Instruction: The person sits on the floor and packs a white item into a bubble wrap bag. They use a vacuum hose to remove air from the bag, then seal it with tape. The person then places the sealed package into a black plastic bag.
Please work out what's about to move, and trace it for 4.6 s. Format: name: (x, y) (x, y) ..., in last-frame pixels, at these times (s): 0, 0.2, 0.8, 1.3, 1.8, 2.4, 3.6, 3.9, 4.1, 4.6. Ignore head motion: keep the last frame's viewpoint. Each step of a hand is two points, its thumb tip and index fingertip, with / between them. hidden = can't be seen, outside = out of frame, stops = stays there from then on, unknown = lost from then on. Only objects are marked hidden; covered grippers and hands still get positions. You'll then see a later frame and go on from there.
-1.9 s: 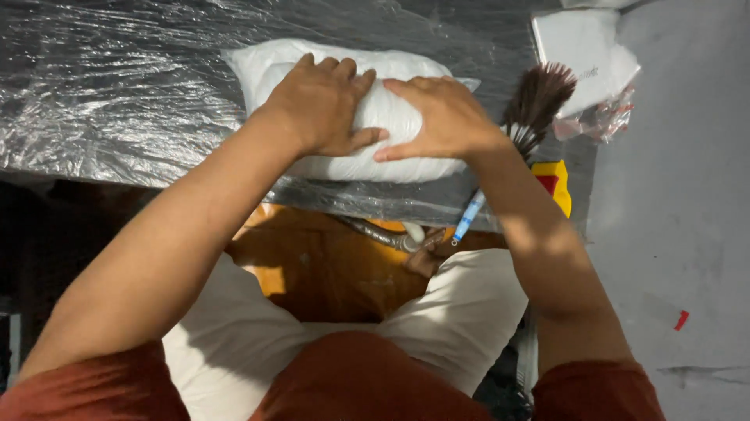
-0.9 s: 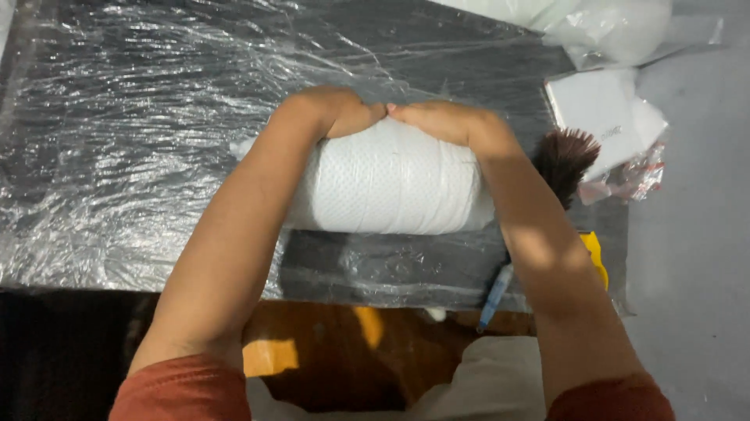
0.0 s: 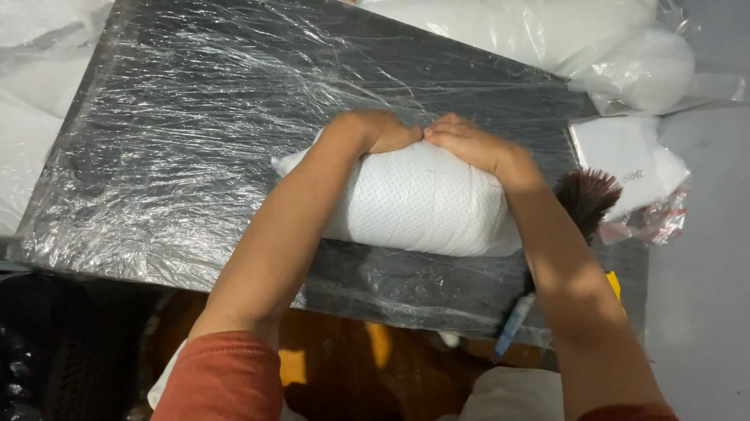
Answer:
white pillow in clear plastic bag: (404, 196) (405, 199) (407, 203) (405, 194) (406, 198) (404, 245) (406, 293) (404, 299) (417, 285) (420, 269)
left hand: (431, 126)/(393, 140) (427, 130)/(394, 139) (426, 138)/(390, 153) (427, 122)/(394, 137) (426, 131)/(388, 146) (427, 270)/(391, 220) (394, 356)/(389, 282) (391, 366)/(394, 291) (398, 352)/(407, 276) (412, 336)/(428, 269)
right hand: (422, 136)/(424, 143) (425, 139)/(422, 147) (417, 140)/(429, 157) (414, 136)/(422, 142) (418, 144)/(427, 153) (423, 232)/(430, 215) (404, 359)/(427, 252) (403, 372)/(428, 270) (425, 353)/(444, 262) (431, 322)/(442, 265)

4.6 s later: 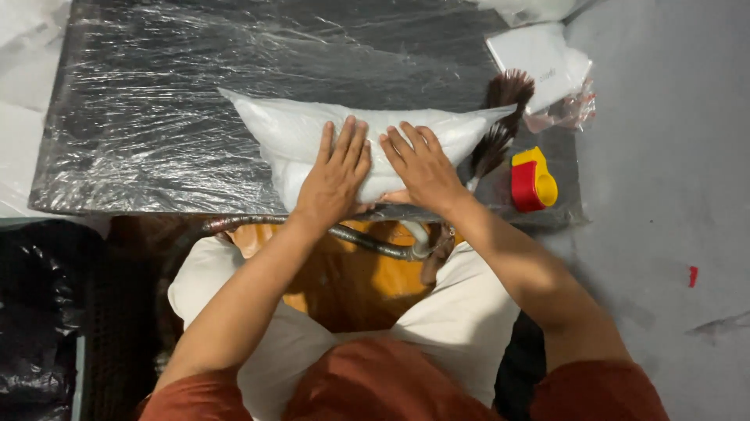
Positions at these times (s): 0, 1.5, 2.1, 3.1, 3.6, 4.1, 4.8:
white pillow in clear plastic bag: (366, 150) (361, 157) (361, 163) (342, 161) (345, 157) (341, 153) (350, 141)
red and yellow tape dispenser: (533, 180) (532, 181) (598, 147) (370, 124) (364, 124) (363, 153) (376, 269)
left hand: (371, 208)/(370, 144) (353, 186)/(382, 167) (362, 194)/(383, 167) (365, 193)/(380, 163) (359, 184)/(366, 155) (351, 175)/(357, 147) (368, 199)/(357, 127)
right hand: (387, 199)/(381, 140) (513, 202)/(543, 198) (605, 166)/(607, 159) (362, 85)/(362, 107) (350, 92)/(350, 110) (340, 140)/(351, 155) (379, 285)/(374, 283)

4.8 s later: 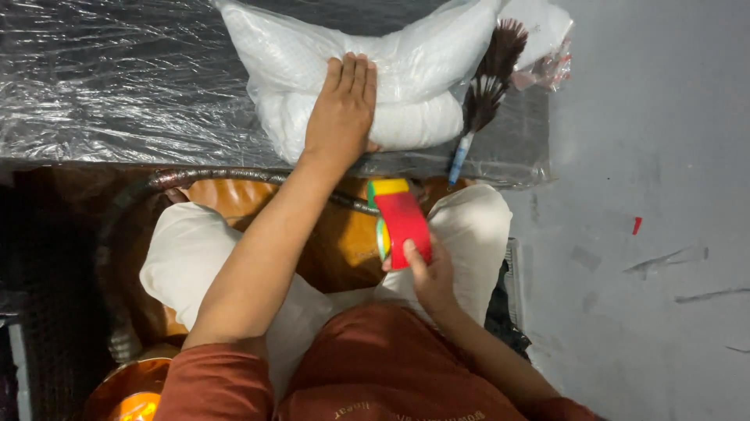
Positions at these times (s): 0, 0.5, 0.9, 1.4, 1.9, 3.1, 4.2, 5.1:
white pillow in clear plastic bag: (361, 82) (362, 86) (365, 90) (367, 83) (366, 83) (385, 108) (400, 115) (359, 102)
red and yellow tape dispenser: (398, 225) (382, 235) (454, 220) (514, 135) (514, 141) stops
left hand: (376, 149)/(372, 65) (372, 158)/(376, 68) (374, 156)/(377, 68) (372, 157)/(376, 68) (374, 156)/(379, 66) (389, 173)/(390, 115) (369, 130)/(332, 143) (320, 73)/(295, 89)
right hand: (407, 240)/(396, 239) (395, 218)/(392, 228) (466, 238)/(468, 228) (497, 145)/(511, 150) (382, 172)/(366, 169) (375, 69)/(380, 53) (440, 128)/(463, 72) (418, 94)/(396, 97)

